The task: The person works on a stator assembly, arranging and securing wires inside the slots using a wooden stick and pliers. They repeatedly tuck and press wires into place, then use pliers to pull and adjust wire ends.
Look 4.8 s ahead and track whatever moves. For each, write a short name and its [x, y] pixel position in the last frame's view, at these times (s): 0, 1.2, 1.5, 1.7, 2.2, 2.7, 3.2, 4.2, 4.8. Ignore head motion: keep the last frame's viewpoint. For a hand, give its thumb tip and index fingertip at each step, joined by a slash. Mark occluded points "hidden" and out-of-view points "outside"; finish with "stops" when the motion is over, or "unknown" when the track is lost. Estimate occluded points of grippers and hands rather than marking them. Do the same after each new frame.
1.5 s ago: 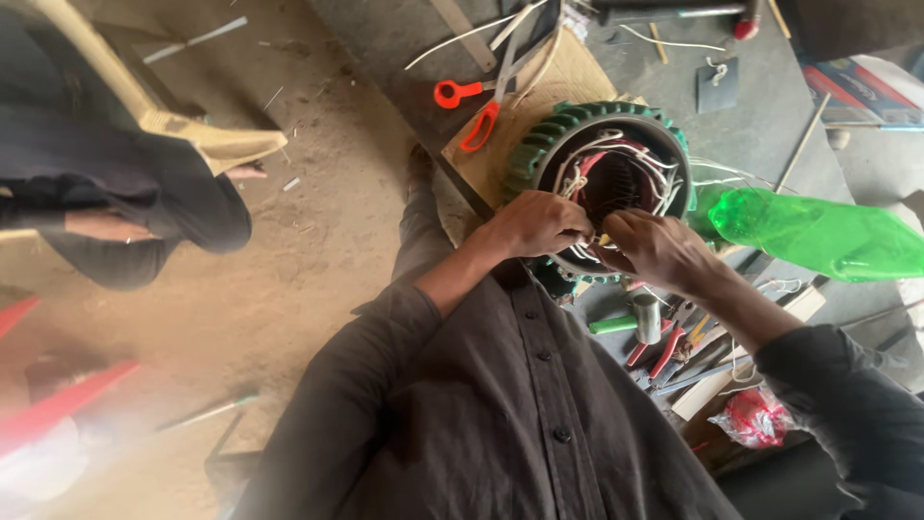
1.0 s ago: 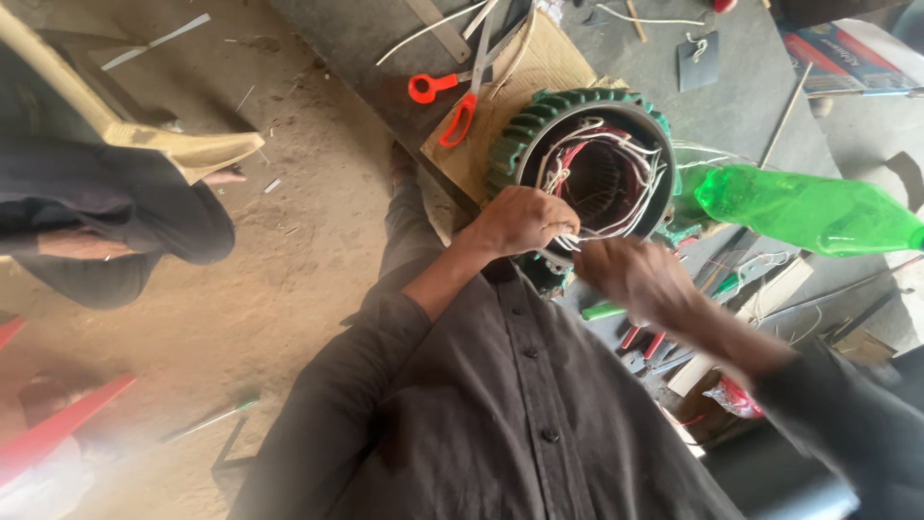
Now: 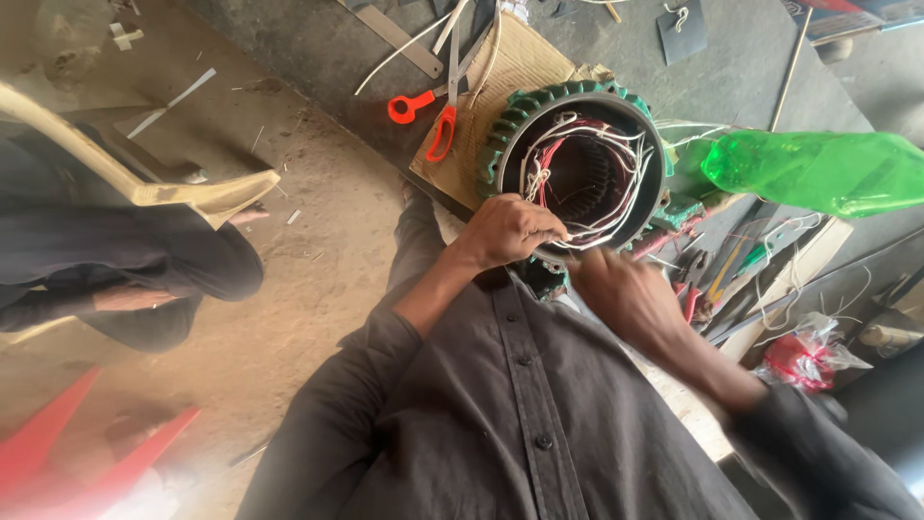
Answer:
small yellow scraper blade: hidden hidden [641, 223] [606, 185] [563, 156] [713, 157] [661, 164] [591, 173] [599, 176]
thin copper wire ends: [564, 248] [542, 229] hidden hidden hidden hidden hidden [582, 170] [588, 171]
left hand: [558, 239]/[562, 233] [541, 227]/[546, 216] [568, 199]/[569, 176] [560, 169]/[569, 144] [553, 168]/[557, 163] [554, 156]/[562, 149] [555, 159]/[568, 146] [567, 174]/[584, 165] [569, 179]/[588, 165]
right hand: [572, 274]/[598, 285] [655, 278]/[652, 260] [626, 224]/[625, 199] [605, 192]/[602, 173] [574, 164]/[562, 152] [675, 171]/[667, 145] [760, 122]/[735, 123] [600, 173]/[618, 163] [605, 178]/[625, 162]

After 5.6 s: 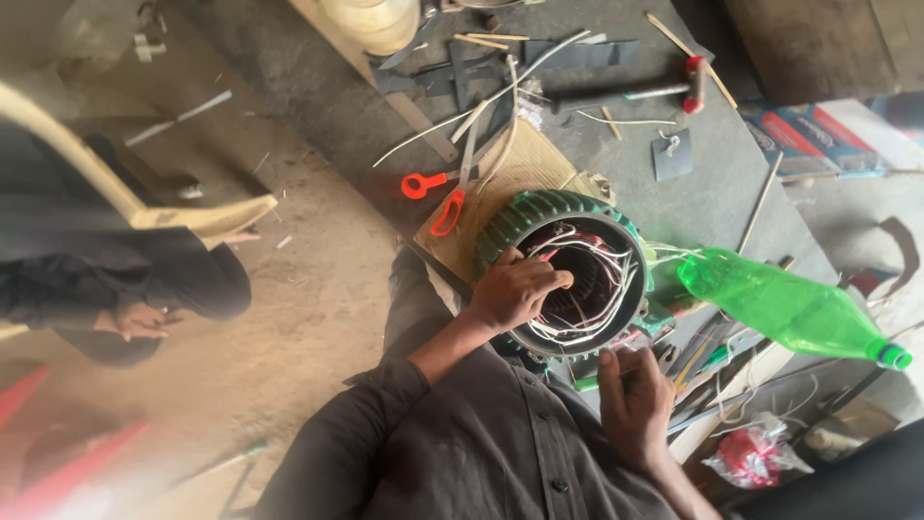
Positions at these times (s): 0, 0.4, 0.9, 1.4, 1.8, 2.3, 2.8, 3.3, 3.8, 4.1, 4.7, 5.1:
small yellow scraper blade: hidden hidden hidden [563, 288] [560, 280] [557, 269] [553, 259] [567, 266] [577, 267] [583, 268] [574, 297] hidden
left hand: [554, 282]/[567, 279] [550, 287]/[563, 283] [549, 285]/[563, 281] [549, 281]/[566, 277] [552, 281]/[564, 276] [550, 269]/[560, 262] [548, 269]/[551, 265] [543, 273]/[546, 277] [555, 290]/[544, 295] [566, 294]/[547, 301] [562, 302]/[558, 300] [564, 298]/[551, 304]
right hand: [595, 337]/[608, 351] [554, 306]/[564, 325] [548, 306]/[568, 315] [562, 304]/[584, 293] [578, 314]/[603, 318] [643, 329]/[628, 311] [560, 267]/[563, 252] [567, 285]/[547, 258] [666, 214]/[655, 218] [589, 278]/[579, 265] [578, 292]/[574, 278] [664, 314]/[657, 303]

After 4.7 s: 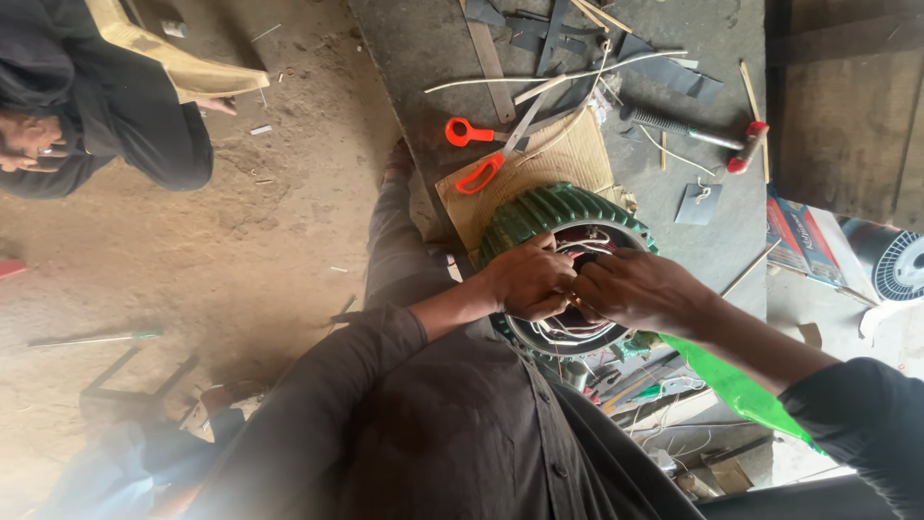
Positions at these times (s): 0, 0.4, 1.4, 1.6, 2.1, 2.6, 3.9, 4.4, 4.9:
small yellow scraper blade: [576, 300] hidden hidden hidden hidden hidden [597, 272] [580, 272] [659, 252]
left hand: [566, 301]/[560, 299] [569, 298]/[552, 300] [562, 300]/[550, 294] [562, 297]/[549, 295] [562, 294]/[549, 292] [566, 282]/[552, 283] [570, 273]/[555, 274] [560, 273]/[561, 267] [565, 292]/[544, 291]
right hand: [582, 297]/[584, 283] [668, 348]/[666, 336] [598, 331]/[610, 339] [643, 362]/[657, 356] [630, 357]/[638, 355] [659, 370]/[649, 369] [607, 287]/[602, 269] [572, 289]/[558, 252] [675, 260]/[658, 253]

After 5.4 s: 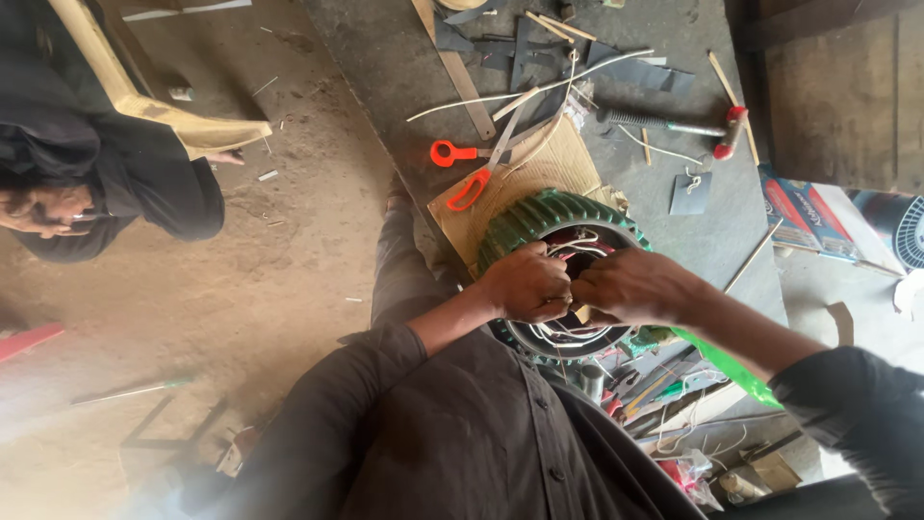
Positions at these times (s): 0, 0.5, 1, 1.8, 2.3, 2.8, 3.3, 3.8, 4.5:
small yellow scraper blade: [582, 312] [642, 269] [598, 308] [686, 409] [601, 313] [753, 370] [576, 270] [777, 449] [674, 396]
thin copper wire ends: [572, 303] [586, 301] [586, 302] hidden hidden hidden hidden hidden [540, 298]
left hand: [568, 306]/[551, 303] [569, 299]/[551, 301] [579, 295]/[554, 297] [570, 286]/[551, 290] [565, 279]/[556, 280] [569, 274]/[542, 280] [567, 265]/[549, 273] [563, 261]/[545, 274] [535, 286]/[551, 283]
right hand: [582, 316]/[591, 302] [627, 283]/[640, 271] [599, 299]/[607, 295] [661, 385]/[691, 393] [583, 308]/[593, 313] [706, 347]/[682, 332] [571, 271]/[574, 259] [750, 445]/[755, 427] [632, 382]/[623, 377]

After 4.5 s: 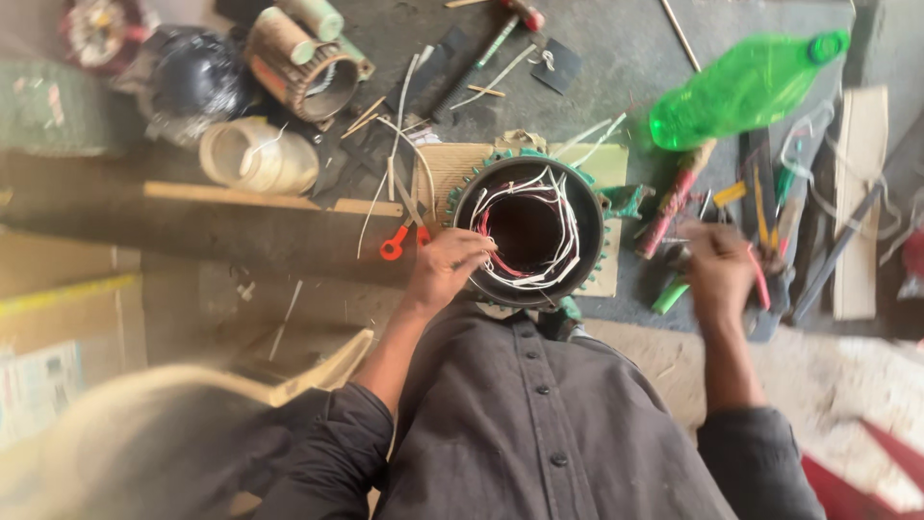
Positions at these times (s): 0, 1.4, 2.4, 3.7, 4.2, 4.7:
thin copper wire ends: [500, 261] [497, 322] [494, 302] [503, 298] [494, 299] [497, 295]
left hand: [487, 259]/[492, 245] [503, 305]/[499, 296] [505, 285]/[517, 253] [505, 285]/[516, 273] [500, 287]/[511, 273] [510, 288]/[521, 272]
right hand: [678, 226]/[672, 230] [511, 322]/[509, 313] [515, 315]/[506, 311] [497, 308]/[501, 302] [499, 303]/[500, 307] [479, 303]/[493, 298]

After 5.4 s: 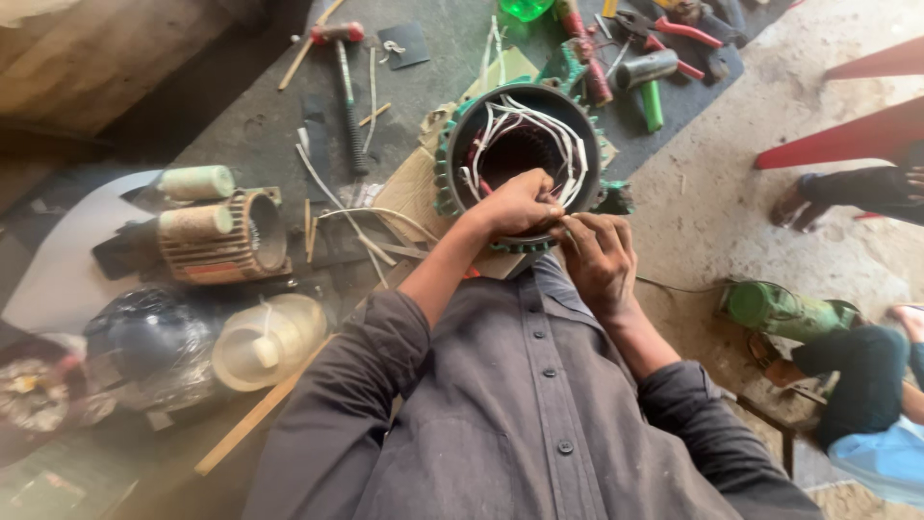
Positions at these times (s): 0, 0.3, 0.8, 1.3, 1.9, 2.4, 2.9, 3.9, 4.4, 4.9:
red-handled pliers: [663, 33] [663, 33] [663, 33] [663, 33] [663, 33] [663, 33] [663, 33] [663, 33] [736, 20] [645, 281]
left hand: [561, 207]/[553, 195] [565, 206]/[556, 189] [566, 206]/[557, 189] [565, 202]/[557, 187] [568, 203]/[561, 186] [573, 196]/[553, 194] [568, 199]/[551, 184] [465, 207]/[462, 199] [545, 199]/[539, 200] [553, 219]/[551, 222]
right hand: [571, 235]/[580, 224] [574, 224]/[579, 224] [565, 222]/[566, 221] [562, 216]/[569, 208] [567, 222]/[578, 208] [574, 221]/[585, 211] [613, 212]/[597, 215] unknown

